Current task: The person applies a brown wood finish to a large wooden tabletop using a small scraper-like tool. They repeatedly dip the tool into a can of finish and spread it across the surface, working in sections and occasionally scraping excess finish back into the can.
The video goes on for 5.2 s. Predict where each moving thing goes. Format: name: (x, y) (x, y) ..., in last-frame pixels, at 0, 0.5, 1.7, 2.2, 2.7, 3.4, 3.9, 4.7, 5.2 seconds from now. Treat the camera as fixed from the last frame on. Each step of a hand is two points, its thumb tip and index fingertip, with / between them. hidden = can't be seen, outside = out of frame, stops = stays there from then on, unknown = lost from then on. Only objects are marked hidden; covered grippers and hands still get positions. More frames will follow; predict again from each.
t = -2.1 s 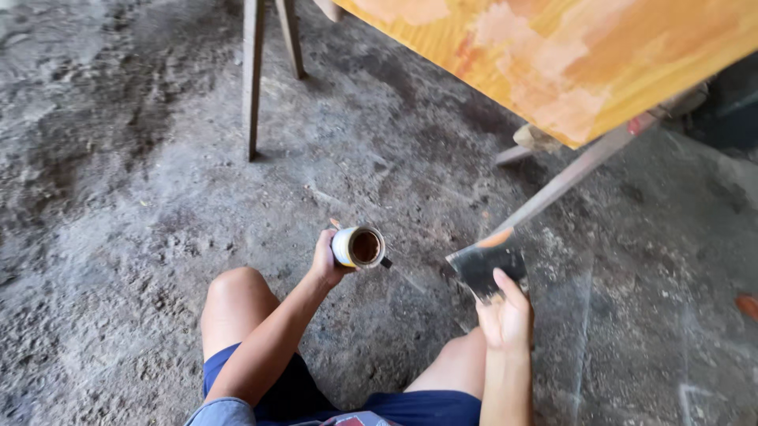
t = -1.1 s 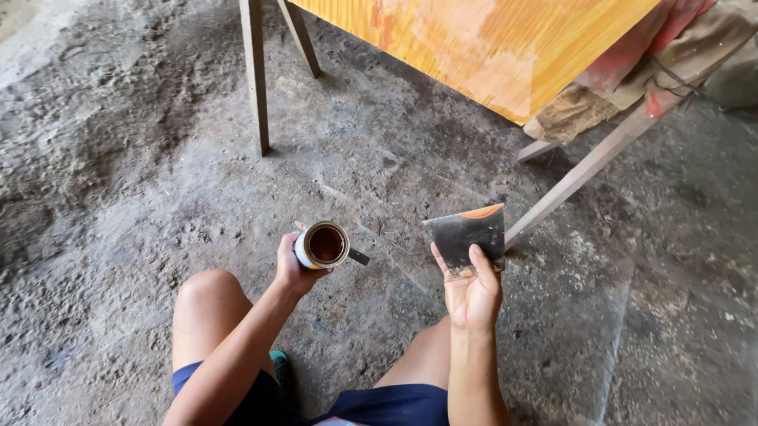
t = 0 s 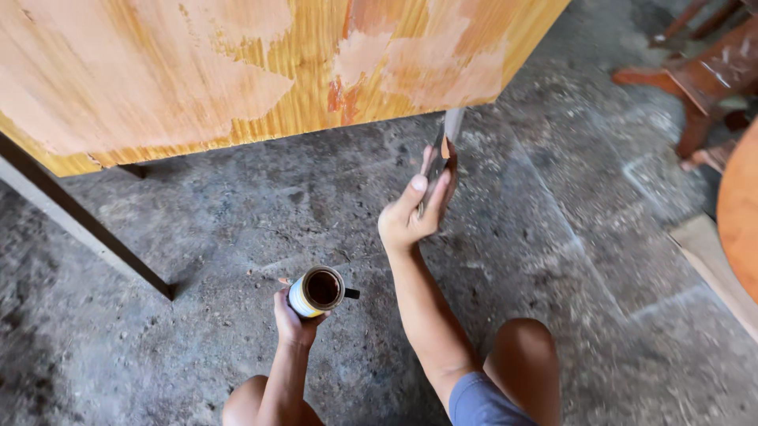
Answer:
open yellow and white can: (316, 292) (299, 310) (291, 369) outside (63, 338) (73, 339) (58, 353) (70, 365) (71, 368)
wide flat metal scraper: (436, 168) (430, 116) (430, 168) (381, 173) (408, 136) (432, 125) (418, 109) (453, 130) (412, 159)
narrow black putty knife: (351, 293) (334, 310) (358, 353) outside (214, 362) (209, 369) (195, 367) (198, 407) (200, 409)
left hand: (287, 286)/(310, 277) (267, 303)/(291, 291) (244, 331)/(307, 313) (136, 373)/(241, 372) (96, 247)/(204, 292) (101, 254)/(203, 299) (113, 260)/(208, 307) (105, 272)/(196, 317) (113, 277)/(202, 315)
right hand: (422, 181)/(452, 166) (420, 127)/(459, 123) (441, 179)/(441, 176) (395, 185)/(395, 185) (405, 143)/(417, 142) (417, 141)/(446, 122) (402, 126)/(437, 95) (436, 131)/(468, 107) (407, 162)/(426, 163)

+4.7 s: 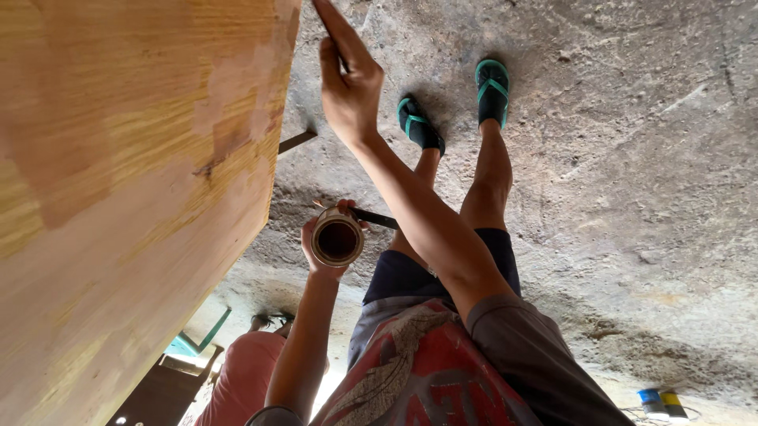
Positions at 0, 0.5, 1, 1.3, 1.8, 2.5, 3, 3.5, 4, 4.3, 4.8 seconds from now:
open yellow and white can: (336, 237) (337, 237) (335, 237) (331, 235) (328, 237) (329, 234) (327, 238) (327, 247) (326, 259) (302, 261) (297, 253)
wide flat metal scraper: (330, 35) (330, 38) (334, 68) (313, 73) (316, 84) (293, 110) (310, 141) (319, 85) (316, 102) (285, 120) (312, 96)
narrow black putty knife: (371, 218) (372, 218) (368, 219) (351, 213) (348, 215) (329, 210) (315, 206) (358, 227) (353, 239) (328, 240) (328, 240)
left hand: (313, 216)/(344, 202) (316, 215)/(345, 202) (314, 217)/(343, 203) (309, 216)/(337, 203) (306, 216)/(334, 209) (306, 213)/(334, 209) (305, 217)/(335, 206) (307, 228)/(334, 215) (307, 237)/(335, 224) (285, 237)/(314, 227) (279, 233)/(309, 225)
right hand: (324, 44)/(320, 11) (330, 52)/(338, 18) (340, 87)/(340, 63) (317, 94)/(319, 63) (307, 95)/(305, 72) (298, 127)/(287, 108) (316, 127)/(312, 110) (332, 97)/(335, 66) (323, 121)/(328, 92) (288, 134)/(290, 111) (325, 119)/(313, 100)

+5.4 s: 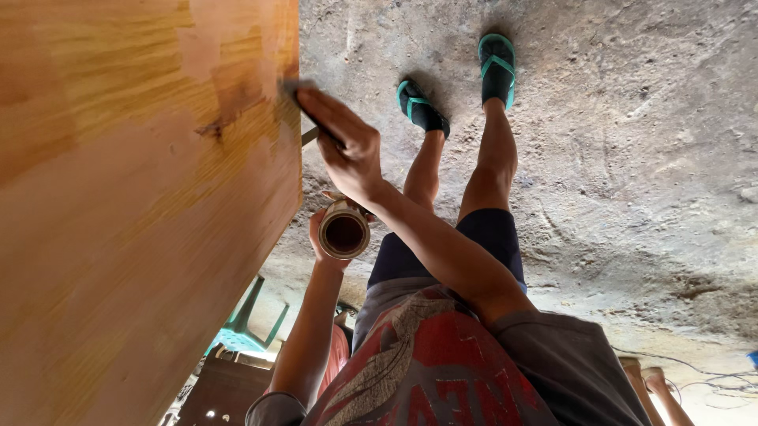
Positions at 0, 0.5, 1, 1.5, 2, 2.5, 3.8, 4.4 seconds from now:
open yellow and white can: (343, 231) (340, 227) (346, 226) (344, 227) (346, 237) (353, 253) (545, 395) (714, 325)
wide flat metal scraper: (306, 109) (311, 86) (309, 86) (309, 134) (306, 54) hidden (576, 375) (619, 321)
narrow black putty knife: (332, 196) (330, 191) (347, 199) (364, 207) (381, 215) (392, 224) (501, 369) hidden
left hand: (321, 209)/(354, 199) (318, 206)/(348, 198) (323, 204)/(353, 201) (323, 204)/(349, 199) (327, 214)/(359, 199) (332, 233)/(364, 212) (491, 377)/(536, 375) (583, 312)/(652, 299)
right hand: (324, 117)/(301, 98) (329, 111)/(310, 81) (332, 102)/(313, 73) (323, 140)/(303, 118) (325, 68)/(307, 64) outside (609, 398)/(603, 370) (686, 340)/(671, 305)

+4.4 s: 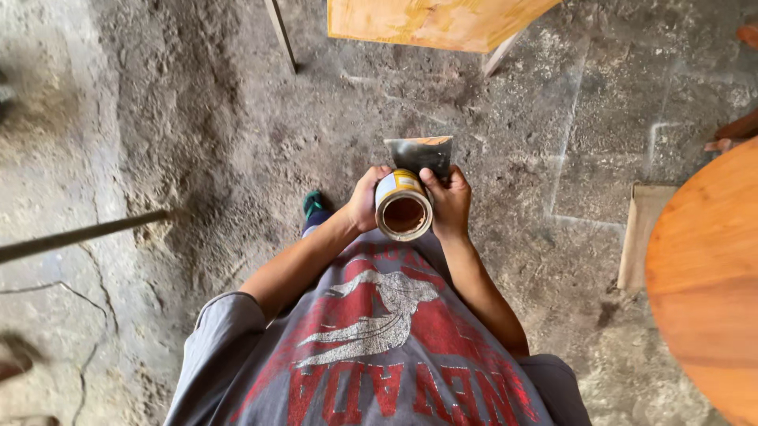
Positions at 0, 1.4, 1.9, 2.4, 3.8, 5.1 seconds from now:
open yellow and white can: (403, 206) (327, 169) (390, 196) (434, 213) (427, 206) (430, 207)
wide flat metal scraper: (420, 157) (291, 147) (355, 193) (404, 216) stops
narrow black putty knife: hidden (314, 146) hidden hidden (333, 37) (332, 39)
left hand: (387, 169)/(411, 179) (292, 178)/(308, 166) (369, 216)/(374, 205) (420, 230)/(421, 221) (412, 223)/(411, 212) (416, 225)/(416, 213)
right hand: (427, 171)/(429, 168) (327, 137)/(317, 129) unknown

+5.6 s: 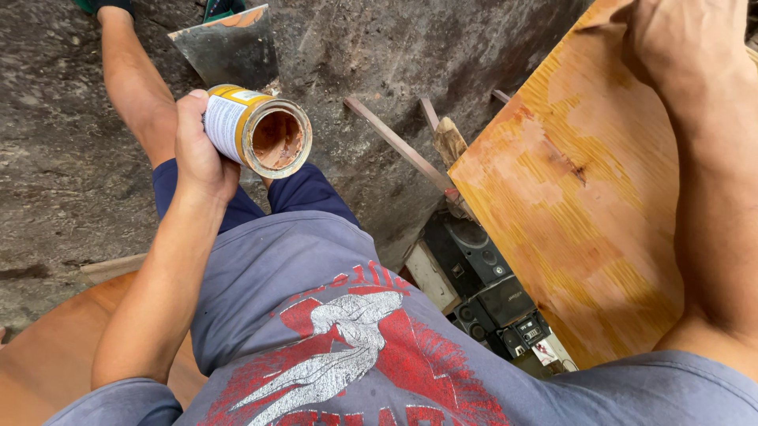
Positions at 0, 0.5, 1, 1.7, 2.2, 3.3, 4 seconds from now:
wide flat metal scraper: (229, 51) (234, 47) (221, 54) (233, 46) (228, 37) (218, 41) (218, 38)
narrow black putty knife: (622, 14) (611, 9) (606, 22) (613, 34) (583, 48) (573, 64) (628, 61)
left hand: (198, 91)/(234, 83) (202, 99)/(161, 48) (193, 91)/(220, 86) (202, 87)/(227, 90) (195, 78)/(226, 82) (190, 87)/(199, 54) (191, 87)/(186, 44)
right hand: (654, 16)/(650, 27) (631, 35)/(629, 41) (621, 53)/(614, 50) (620, 62)/(610, 44) (605, 58)/(595, 52) (581, 86)/(574, 77) (613, 59)/(598, 37)

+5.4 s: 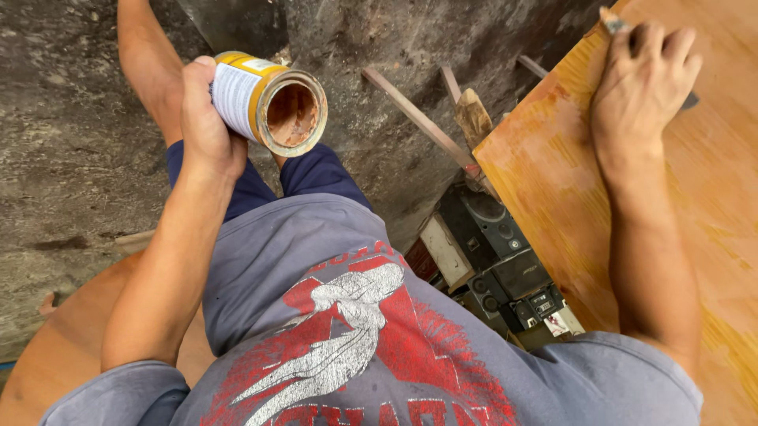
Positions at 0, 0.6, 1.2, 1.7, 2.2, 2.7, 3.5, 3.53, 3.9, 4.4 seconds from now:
open yellow and white can: (269, 104) (273, 109) (281, 113) (283, 110) (301, 106) (306, 123) (410, 208) (421, 212) (453, 209) (454, 186)
wide flat metal scraper: (237, 26) (244, 31) (256, 29) (257, 27) (284, 29) (295, 37) (448, 141) (463, 145) (525, 144) (544, 112)
narrow black putty knife: (624, 33) (598, 63) (619, 53) (587, 73) (581, 82) (588, 84) (453, 205) (460, 206) (510, 226) (496, 251)
left hand: (205, 59)/(241, 63) (212, 70)/(236, 71) (221, 67)/(243, 70) (230, 74)/(223, 36) (251, 66)/(251, 39) (258, 76)/(281, 77) (402, 175)/(417, 175) (416, 178)/(428, 179) (479, 164)/(488, 171) (508, 118)/(500, 143)
right hand: (628, 62)/(628, 44) (599, 84)/(596, 72) (620, 73)/(619, 56) (589, 101)/(591, 89) (578, 106)/(579, 94) (578, 107)/(582, 95) (453, 222)/(456, 207) (458, 223)/(462, 208) (500, 242)/(514, 230) (481, 271)/(499, 257)

